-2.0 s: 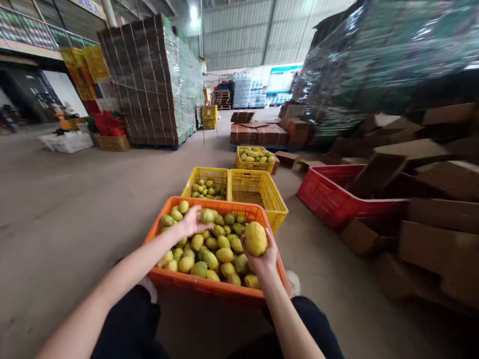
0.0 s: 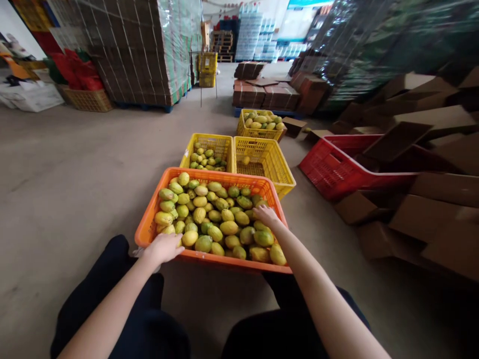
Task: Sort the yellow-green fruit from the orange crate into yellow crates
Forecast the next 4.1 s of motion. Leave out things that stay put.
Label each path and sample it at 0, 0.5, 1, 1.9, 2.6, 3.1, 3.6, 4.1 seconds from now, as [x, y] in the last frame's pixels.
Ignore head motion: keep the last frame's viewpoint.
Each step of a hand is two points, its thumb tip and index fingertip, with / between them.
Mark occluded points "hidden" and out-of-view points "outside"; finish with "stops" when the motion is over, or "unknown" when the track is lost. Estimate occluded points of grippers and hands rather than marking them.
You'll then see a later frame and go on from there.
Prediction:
smooth yellow fruit: hidden [217, 213] [210, 219] [196, 229] [200, 235] [206, 243] [204, 228] [203, 229]
green and yellow fruit: hidden hidden hidden [231, 206] [231, 240] [238, 243] [234, 231] [232, 231]
left hand: [183, 247]/[183, 239] [204, 245]/[204, 216] unknown
right hand: [258, 216]/[252, 214] [221, 208]/[217, 213] unknown

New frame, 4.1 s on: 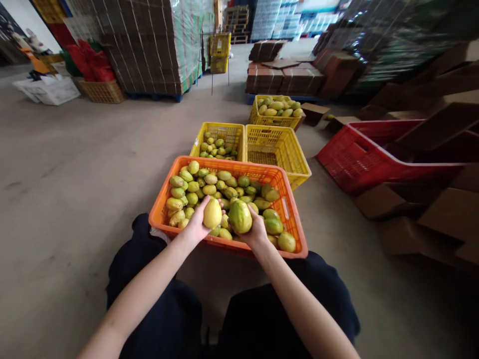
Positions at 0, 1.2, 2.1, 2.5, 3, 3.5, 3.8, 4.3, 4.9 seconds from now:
smooth yellow fruit: [213, 213] [209, 211] [215, 204] [214, 204] [215, 205] [213, 203] [206, 204] [207, 206] [204, 203]
green and yellow fruit: [240, 216] [241, 221] [246, 208] [240, 207] [240, 207] [237, 212] [239, 218] [246, 219] [247, 216]
left hand: [209, 196]/[217, 200] [207, 204]/[217, 202] [224, 205]/[216, 195] [224, 210]/[218, 194] [226, 210]/[219, 195] [213, 197]/[208, 192] [200, 193]/[215, 193] stops
right hand: [244, 205]/[239, 203] [242, 210]/[235, 210] [242, 204]/[253, 199] [231, 213]/[249, 200] [231, 214]/[248, 201] [238, 210]/[243, 206] [246, 209]/[238, 210] [252, 204]/[241, 207] [250, 204]/[239, 206]

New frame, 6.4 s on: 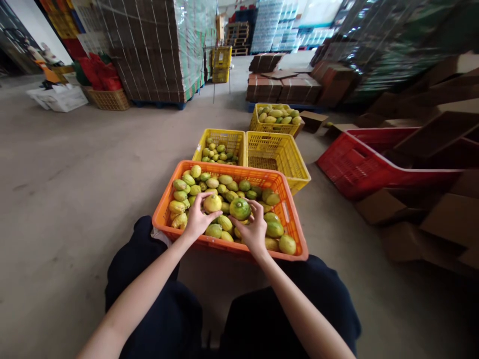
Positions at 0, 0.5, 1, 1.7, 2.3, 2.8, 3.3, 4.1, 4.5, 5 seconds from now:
smooth yellow fruit: [213, 204] [217, 206] [207, 207] [222, 291] hidden hidden hidden hidden hidden hidden
green and yellow fruit: [239, 209] [245, 210] [251, 217] [281, 211] [275, 214] [267, 182] [262, 161] hidden hidden hidden
large bumpy green fruit: hidden hidden hidden hidden hidden hidden hidden [245, 186] [248, 187] [272, 205]
left hand: [223, 211]/[212, 195] [211, 200]/[216, 190] [203, 194]/[215, 199] [237, 283]/[229, 289] [214, 232]/[212, 227] [191, 227]/[195, 229] [190, 223]/[198, 225] [185, 222]/[186, 221] [188, 222]/[189, 220] [193, 231]/[194, 229]
right hand: [231, 216]/[246, 200] [254, 210]/[248, 200] [256, 202]/[244, 206] [288, 198]/[278, 197] [281, 200]/[274, 200] unknown

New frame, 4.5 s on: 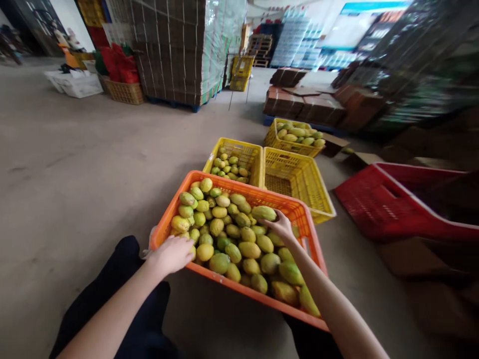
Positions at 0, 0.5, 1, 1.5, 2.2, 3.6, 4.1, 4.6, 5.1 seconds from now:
large bumpy green fruit: [264, 213] [308, 258] [331, 262] [344, 269] [280, 264] [275, 271] [269, 281] [264, 274] [263, 273]
oval yellow-green fruit: hidden hidden hidden [237, 212] [244, 245] [245, 259] [237, 257] stops
left hand: [193, 252]/[192, 246] [196, 262]/[196, 257] unknown
right hand: [260, 218]/[268, 210] [321, 257]/[300, 241] [344, 257]/[312, 238] [349, 269]/[320, 243] [272, 267]/[271, 244] [258, 278]/[275, 252] [269, 264]/[262, 253] [262, 254]/[256, 257] [262, 253]/[254, 256]

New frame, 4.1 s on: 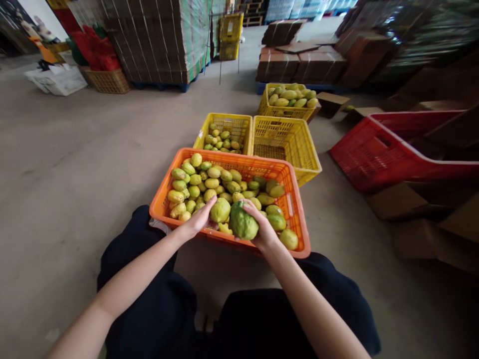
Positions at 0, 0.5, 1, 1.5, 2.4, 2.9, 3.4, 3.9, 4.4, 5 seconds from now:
large bumpy green fruit: [243, 220] [243, 218] [243, 219] [243, 219] [244, 221] [249, 206] [246, 206] [244, 207] [237, 212] [240, 213]
oval yellow-green fruit: [220, 209] [220, 211] [220, 211] [220, 212] [221, 212] [224, 202] [225, 201] [221, 201] [219, 203] [216, 206]
left hand: [218, 195]/[229, 207] [217, 196]/[227, 213] [216, 198]/[225, 216] [216, 198]/[225, 216] [219, 197]/[224, 215] [232, 213]/[222, 194] [227, 212]/[224, 191] [223, 199]/[221, 193] unknown
right hand: [241, 206]/[240, 202] [241, 203]/[236, 207] [242, 204]/[235, 207] [241, 204]/[234, 207] [243, 207]/[237, 209] [235, 209]/[251, 192] unknown

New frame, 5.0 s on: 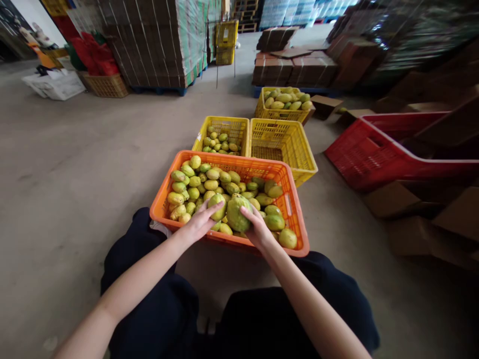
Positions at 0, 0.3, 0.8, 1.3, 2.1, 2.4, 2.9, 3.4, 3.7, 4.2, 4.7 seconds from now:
large bumpy green fruit: [239, 213] [244, 215] [248, 216] [246, 209] [249, 207] [248, 207] [248, 213] [250, 209] [243, 209] stops
left hand: [225, 201]/[222, 198] [222, 197]/[227, 197] [216, 195]/[225, 197] [218, 196]/[220, 194] [231, 219]/[221, 197] [223, 197]/[219, 197] [212, 197]/[226, 206] [221, 195]/[217, 194] [231, 216]/[223, 195] [226, 207]/[222, 191] [219, 197]/[216, 194]
right hand: [240, 205]/[239, 202] [252, 200]/[242, 205] [259, 199]/[241, 205] [256, 204]/[246, 194] [239, 214]/[250, 196] [247, 208]/[253, 196] [254, 206]/[244, 204] [255, 201]/[258, 202] [233, 219]/[248, 199] [244, 211]/[249, 198] [247, 210]/[251, 194]

